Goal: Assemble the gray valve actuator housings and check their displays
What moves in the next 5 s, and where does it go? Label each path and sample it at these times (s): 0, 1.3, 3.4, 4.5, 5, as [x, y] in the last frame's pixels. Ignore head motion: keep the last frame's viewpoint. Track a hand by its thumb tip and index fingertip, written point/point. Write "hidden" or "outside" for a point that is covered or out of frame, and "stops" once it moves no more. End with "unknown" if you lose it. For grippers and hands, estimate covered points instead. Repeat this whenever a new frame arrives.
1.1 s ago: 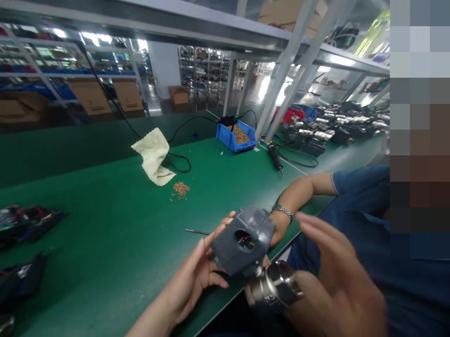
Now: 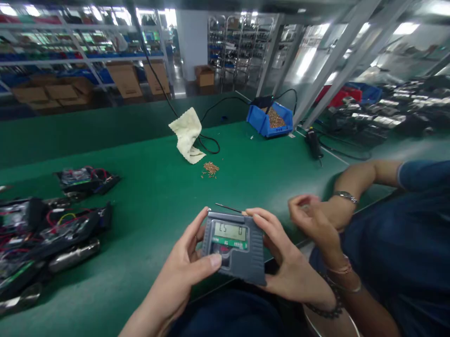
gray valve actuator with display and metal valve: [233, 247] [224, 225] [229, 233] [225, 253] [230, 286]
left hand: [223, 252]/[208, 212] [227, 249]/[200, 207] [240, 264]/[242, 261] [210, 246]/[206, 228] [216, 303]/[203, 249]
right hand: [246, 270]/[252, 218] [232, 224]/[221, 205] [236, 254]/[234, 210] [231, 279]/[232, 229] [235, 312]/[229, 256]

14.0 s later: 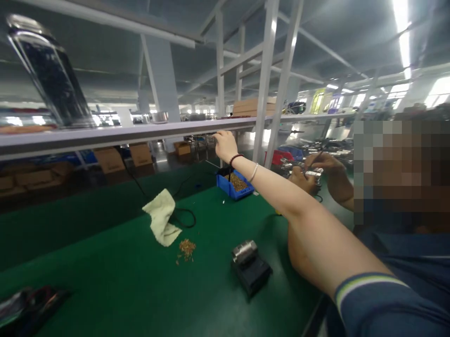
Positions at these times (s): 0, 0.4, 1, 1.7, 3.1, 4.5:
gray valve actuator with display and metal valve: [251, 269] [251, 269] [251, 255] [282, 235] stops
right hand: [214, 143]/[211, 138] [234, 258]/[229, 248] [244, 274]/[241, 248] outside/[171, 328] [182, 302]/[168, 315] [177, 321]/outside

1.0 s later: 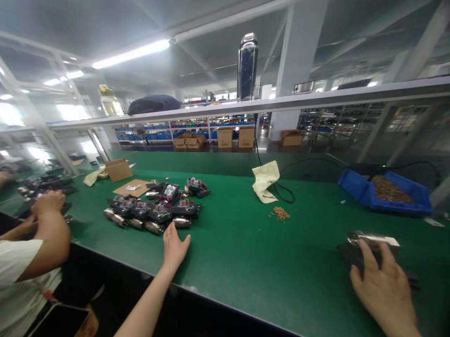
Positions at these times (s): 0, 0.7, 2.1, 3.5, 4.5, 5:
gray valve actuator with display and metal valve: [373, 259] outside stops
gray valve actuator with display and metal valve: [185, 213] [224, 253] [264, 255] [262, 256] [253, 237] [265, 219]
left hand: [185, 234]/[176, 224] [216, 269]/[209, 250] [229, 261]/[237, 242] [255, 227]/[254, 233] unknown
right hand: [352, 259]/[360, 237] [262, 246]/[260, 237] [277, 225]/[265, 225] [274, 228]/[260, 229] [269, 216]/[257, 221] [442, 225]/[421, 233]

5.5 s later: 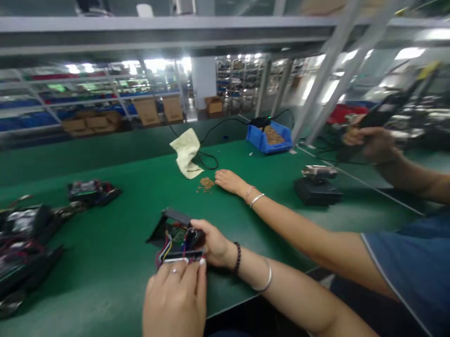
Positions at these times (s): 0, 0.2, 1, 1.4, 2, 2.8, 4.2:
gray valve actuator with display and metal valve: [179, 243] [177, 246] [178, 253] [179, 253] [188, 243] [184, 251] [178, 285]
left hand: [192, 273]/[195, 276] [194, 268]/[196, 277] [189, 291]/[203, 284] [189, 279]/[180, 257] [187, 281]/[204, 251] [187, 277]/[187, 254] [175, 298]/[165, 273]
right hand: [188, 226]/[176, 240] [190, 223]/[179, 235] [187, 228]/[177, 237] [189, 224]/[178, 227] [201, 221]/[188, 224] [205, 229]/[185, 227] [181, 327]/[164, 279]

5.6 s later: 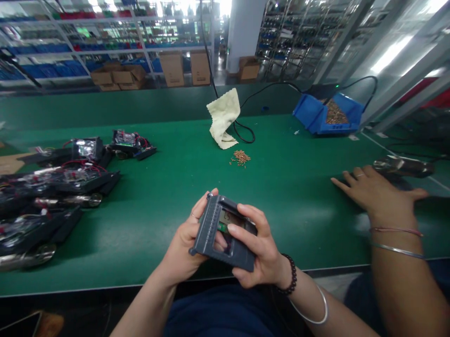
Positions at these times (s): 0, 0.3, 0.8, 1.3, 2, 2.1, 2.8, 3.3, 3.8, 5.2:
gray valve actuator with display and metal valve: [225, 234] [226, 237] [225, 241] [225, 243] [225, 239] [224, 237] [225, 235] [226, 238] [225, 240] [229, 245]
left hand: [225, 239]/[224, 254] [188, 213]/[189, 222] [223, 271]/[211, 210] [221, 253]/[206, 207] [187, 242]/[192, 219] [190, 243]/[196, 218] [185, 236]/[186, 225] [200, 259]/[205, 218] [207, 257]/[208, 227] [246, 266]/[227, 255]
right hand: [235, 276]/[230, 229] [237, 278]/[228, 233] [234, 270]/[225, 238] [231, 266]/[226, 241] [233, 271]/[233, 236] [234, 270]/[233, 234] [233, 265]/[233, 231] [236, 273]/[235, 234] [236, 272]/[235, 235] [241, 275]/[242, 229]

